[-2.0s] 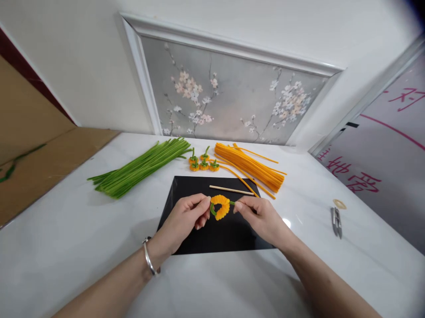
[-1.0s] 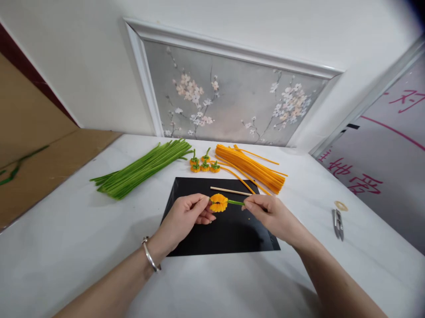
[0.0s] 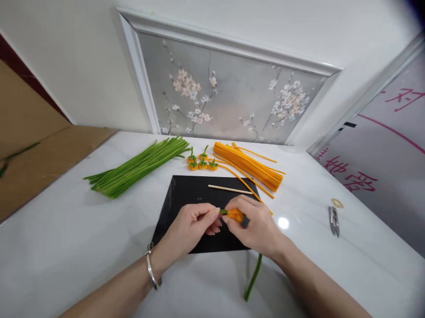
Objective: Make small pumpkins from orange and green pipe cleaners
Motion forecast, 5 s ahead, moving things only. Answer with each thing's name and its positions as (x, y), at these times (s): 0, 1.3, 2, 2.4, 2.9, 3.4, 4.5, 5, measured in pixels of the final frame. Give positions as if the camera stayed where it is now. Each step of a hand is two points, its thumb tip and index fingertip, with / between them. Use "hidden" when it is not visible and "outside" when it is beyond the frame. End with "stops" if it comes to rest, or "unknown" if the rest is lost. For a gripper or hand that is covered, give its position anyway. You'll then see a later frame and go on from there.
orange pipe cleaner pumpkin with long green stem: (234, 215) (231, 222) (230, 213) (227, 212) (224, 210) (223, 206) (229, 214) (227, 216)
left hand: (221, 210)/(220, 229) (229, 223)/(222, 231) (228, 221)/(229, 207) (226, 216)/(224, 215) (227, 216)/(229, 204) (226, 213)/(225, 197) (231, 234)/(234, 203) (229, 222)/(232, 209)
right hand: (229, 216)/(226, 215) (227, 227)/(214, 220) (229, 225)/(222, 202) (229, 221)/(224, 207) (232, 212)/(224, 205) (234, 208)/(227, 202) (236, 211)/(240, 224) (234, 216)/(240, 227)

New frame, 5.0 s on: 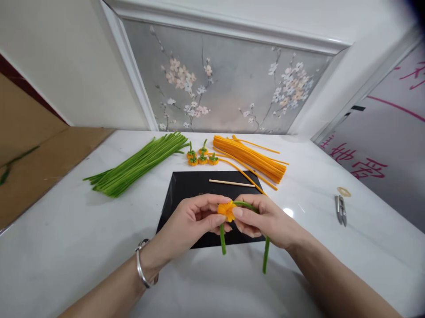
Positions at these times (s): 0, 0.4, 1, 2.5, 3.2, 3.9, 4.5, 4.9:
orange pipe cleaner pumpkin with long green stem: (226, 211) (225, 205) (222, 215) (221, 206) (217, 199) (215, 211) (213, 216) (210, 206)
left hand: (229, 217)/(232, 204) (226, 215)/(228, 207) (204, 206)/(216, 206) (217, 199)/(218, 202) (217, 198)/(218, 187) (221, 218)/(229, 190) (222, 217)/(229, 206) (213, 205)/(222, 207)
right hand: (233, 211)/(240, 221) (233, 213)/(238, 217) (243, 214)/(239, 213) (228, 211)/(227, 212) (232, 211)/(225, 211) (231, 213)/(224, 212) (230, 220)/(223, 223) (222, 226)/(217, 227)

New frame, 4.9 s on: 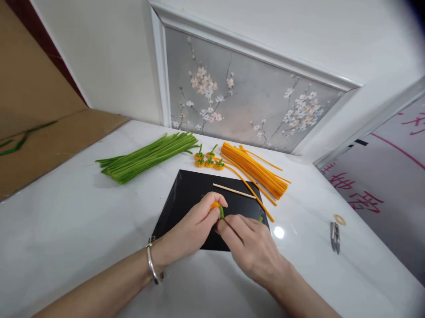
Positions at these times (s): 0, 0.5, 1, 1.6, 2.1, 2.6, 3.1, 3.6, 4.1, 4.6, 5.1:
orange pipe cleaner pumpkin with long green stem: (216, 208) (216, 205) (222, 212) (223, 211) (225, 213) (227, 218) (223, 214) (224, 214) (223, 211) (236, 221) (233, 226)
left hand: (219, 207)/(227, 210) (220, 204)/(227, 206) (225, 207)/(235, 201) (225, 211)/(234, 198) (228, 222)/(240, 197) (229, 204)/(239, 213) (230, 223)/(237, 214) (231, 219)/(236, 207) (219, 218)/(232, 191) (238, 234)/(235, 200) (239, 229)/(239, 219)
right hand: (224, 229)/(219, 229) (219, 235)/(211, 232) (236, 215)/(229, 215) (234, 218)/(226, 215) (236, 216)/(231, 221) (242, 224)/(234, 226) (237, 223)/(229, 220) (239, 220)/(231, 217) (234, 219)/(226, 218) (250, 222)/(240, 226) (248, 224)/(237, 229)

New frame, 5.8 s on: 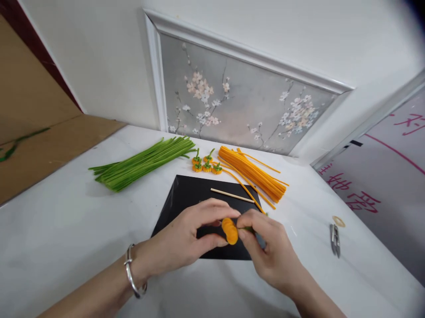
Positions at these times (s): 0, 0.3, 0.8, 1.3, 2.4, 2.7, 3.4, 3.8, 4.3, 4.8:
orange pipe cleaner pumpkin with long green stem: (230, 231) (227, 223) (227, 217) (229, 219) (229, 217) (232, 221) (238, 207) (238, 207) (232, 205) (243, 210)
left hand: (224, 237)/(240, 221) (232, 233)/(235, 222) (224, 225)/(234, 216) (221, 231)/(233, 219) (224, 227)/(231, 221) (227, 230)/(230, 222) (228, 224)/(228, 231) (234, 229)/(230, 248) (229, 222)/(228, 236) (237, 230)/(231, 240)
right hand: (240, 230)/(235, 237) (239, 234)/(230, 235) (236, 225)/(229, 230) (233, 221)/(232, 230) (236, 224)/(234, 227) (237, 230)/(230, 230) (236, 217)/(236, 213) (235, 216)/(234, 214) (230, 221)/(237, 191) (233, 213)/(233, 202)

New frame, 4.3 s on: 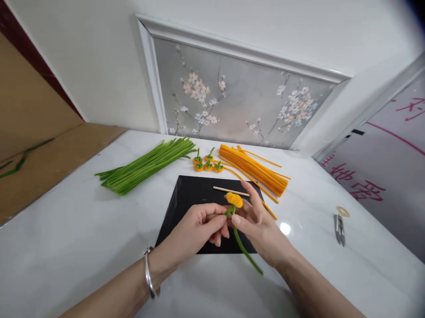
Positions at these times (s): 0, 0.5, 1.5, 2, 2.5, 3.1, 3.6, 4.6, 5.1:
orange pipe cleaner pumpkin with long green stem: (234, 201) (244, 205) (235, 213) (230, 214) (229, 212) (236, 209) (235, 210) (234, 215) (233, 217)
left hand: (232, 217)/(231, 230) (239, 224)/(235, 234) (236, 223)/(239, 225) (233, 216)/(232, 215) (232, 212)/(228, 213) (232, 211)/(234, 210) (231, 210)/(231, 208) (235, 218)/(235, 220) (231, 216)/(231, 220)
right hand: (232, 215)/(238, 187) (235, 208)/(235, 198) (234, 223)/(231, 202) (231, 226)/(230, 206) (235, 220)/(239, 213) (237, 210)/(239, 206) (240, 206)/(240, 208) (237, 214)/(233, 211) (235, 217)/(231, 215)

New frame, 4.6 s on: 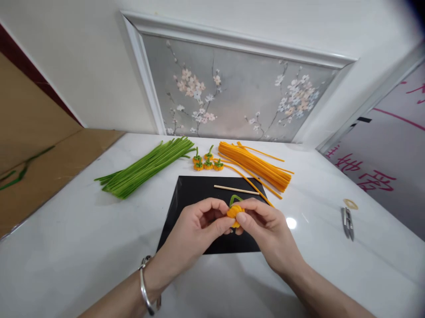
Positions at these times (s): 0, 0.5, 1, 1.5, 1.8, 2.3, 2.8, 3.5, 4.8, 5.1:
left hand: (236, 219)/(235, 221) (231, 216)/(231, 221) (230, 214)/(230, 215) (232, 214)/(234, 215) (231, 211)/(232, 207) (226, 205)/(228, 207) (230, 209)/(226, 210) (227, 221)/(237, 205) (229, 220)/(229, 217) (228, 221)/(231, 218)
right hand: (237, 215)/(233, 212) (235, 218)/(231, 215) (235, 214)/(234, 211) (236, 212)/(234, 213) (235, 208)/(234, 211) (230, 216)/(231, 209) (234, 213)/(233, 206) (239, 212)/(231, 208) (235, 219)/(234, 224) (237, 219)/(233, 225)

